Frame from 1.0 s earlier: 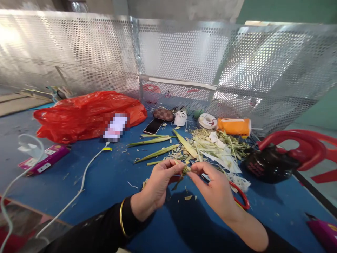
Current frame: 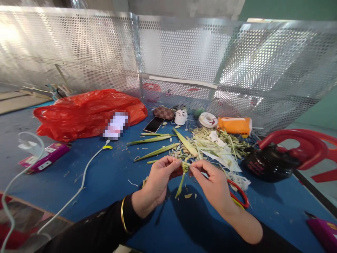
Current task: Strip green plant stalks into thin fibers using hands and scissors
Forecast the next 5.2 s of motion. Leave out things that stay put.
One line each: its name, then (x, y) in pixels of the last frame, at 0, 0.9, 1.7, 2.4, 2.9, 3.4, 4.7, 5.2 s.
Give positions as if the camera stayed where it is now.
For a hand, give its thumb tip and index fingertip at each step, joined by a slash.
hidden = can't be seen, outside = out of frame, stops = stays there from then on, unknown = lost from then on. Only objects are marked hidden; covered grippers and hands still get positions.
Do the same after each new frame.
small knotted green leaf piece: (184, 171) (187, 168) (181, 159) (180, 154) (181, 156) (181, 159) (181, 164) (180, 167)
scissors with red and yellow handles: (237, 193) (237, 193) (214, 181) (212, 190) (215, 191) (214, 191) stops
left hand: (183, 160)/(177, 166) (193, 170)/(188, 170) (181, 156)/(178, 159) (179, 159)/(175, 155) (178, 159)/(177, 157) (179, 161)/(181, 160) (181, 160)/(178, 159) (179, 162)/(179, 160)
right hand: (192, 167)/(192, 173) (193, 165)/(193, 172) (230, 195)/(216, 176) (230, 214)/(199, 187) (226, 208)/(199, 188) (218, 199)/(198, 192) (209, 199)/(205, 176) (207, 198)/(207, 173)

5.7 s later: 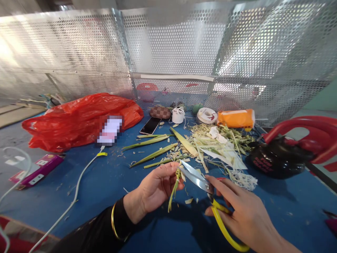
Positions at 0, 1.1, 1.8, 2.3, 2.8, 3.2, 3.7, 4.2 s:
small knotted green leaf piece: (177, 176) (180, 173) (176, 164) (174, 166) (175, 169) (176, 169) (176, 161) (176, 165)
scissors with red and yellow handles: (212, 197) (228, 180) (219, 199) (215, 198) (215, 196) (216, 197) (225, 180) (212, 187)
left hand: (178, 169)/(179, 167) (180, 167)/(175, 167) (180, 170)/(175, 165) (176, 169)/(176, 166) (178, 170)/(180, 167) (178, 170)/(180, 168) (179, 164)/(174, 156) (177, 166)/(173, 164)
right hand: (208, 207)/(207, 177) (228, 184)/(215, 169) (216, 213)/(211, 180) (216, 207)/(210, 180) (216, 203)/(210, 179) (223, 204)/(212, 181) (221, 190)/(221, 170) (218, 194)/(210, 176)

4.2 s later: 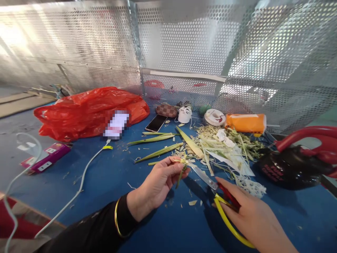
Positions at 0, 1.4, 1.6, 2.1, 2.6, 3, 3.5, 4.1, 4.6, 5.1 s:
small knotted green leaf piece: (183, 164) (190, 171) (189, 174) (192, 169) (192, 167) (190, 166) (191, 168) (196, 170) (197, 174) (196, 173)
scissors with red and yellow handles: (217, 190) (208, 197) stops
left hand: (185, 166)/(180, 163) (196, 164)/(188, 171) (195, 166)/(188, 172) (196, 168)/(192, 172) (195, 166)/(191, 170) (197, 170)/(188, 173) (196, 173)/(186, 176) (201, 174)/(197, 178) (201, 170)/(198, 179) (200, 170)/(197, 182)
right hand: (223, 198)/(216, 179) (191, 174)/(197, 185) (189, 177)/(194, 187) (191, 171)/(196, 184) (192, 170)/(193, 179) (191, 173)/(193, 178) (198, 167)/(196, 163) (195, 167)/(195, 170) stops

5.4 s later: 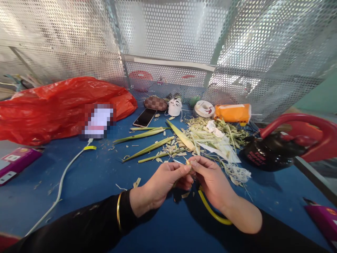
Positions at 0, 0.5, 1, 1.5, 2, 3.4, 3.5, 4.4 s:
small knotted green leaf piece: (188, 165) (187, 167) (188, 168) (187, 167) (189, 165) (189, 162) (189, 163) (185, 174)
left hand: (192, 165)/(190, 177) (195, 172)/(190, 173) (185, 156)/(190, 171) (189, 170)/(189, 174) (189, 167)/(188, 170) (190, 163)/(187, 171) (190, 164)/(188, 171) (167, 144)/(174, 152)
right hand: (190, 162)/(191, 164) (189, 161)/(190, 167) (190, 158)/(191, 165) (189, 161)/(192, 172) (192, 158)/(193, 167) (187, 163)/(188, 164) (187, 164)/(189, 167) (187, 172)/(188, 170)

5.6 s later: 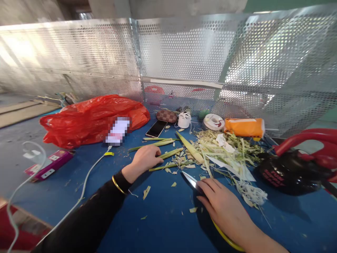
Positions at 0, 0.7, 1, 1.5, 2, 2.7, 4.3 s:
thick pale yellow-green stalk: (191, 148) (191, 148) (182, 141) (205, 109) (253, 138) (176, 152) (165, 166)
tangled bundle of white string: (253, 195) (253, 195) (253, 195) (253, 195) (253, 195) (248, 187) outside
long tapered green stalk: (164, 155) (153, 151) stops
left hand: (162, 159)/(160, 157) (173, 165)/(175, 166) (173, 167)/(174, 169) (173, 168)/(173, 170) (184, 160)/(184, 158) (171, 162)/(166, 161) (172, 139)/(170, 134)
right hand: (201, 194)/(196, 188) (197, 147)/(196, 147) (181, 142)/(183, 138) (203, 108)/(204, 109) (248, 139)/(248, 136) (259, 188)/(260, 190) outside

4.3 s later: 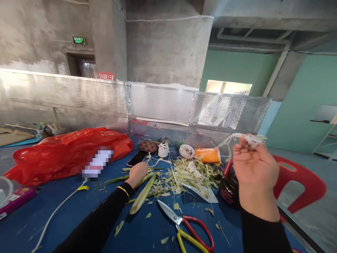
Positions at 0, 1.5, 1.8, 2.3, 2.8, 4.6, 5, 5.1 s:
tangled bundle of white string: (250, 141) (166, 146) (158, 141) (155, 140) (156, 139) (134, 135) (143, 138) (147, 139)
left hand: (152, 169)/(151, 164) (167, 148)/(170, 149) (158, 142)/(162, 143) (155, 141)/(158, 141) (157, 141)/(160, 141) (133, 134)/(136, 132) (141, 136)/(144, 136) (144, 137)/(148, 137)
right hand: (258, 140)/(254, 138) (167, 167)/(168, 172) (174, 162)/(176, 168) (188, 158)/(189, 156) (167, 167)/(165, 171) (216, 144)/(215, 151) (214, 146)/(211, 154) (207, 151)/(209, 155)

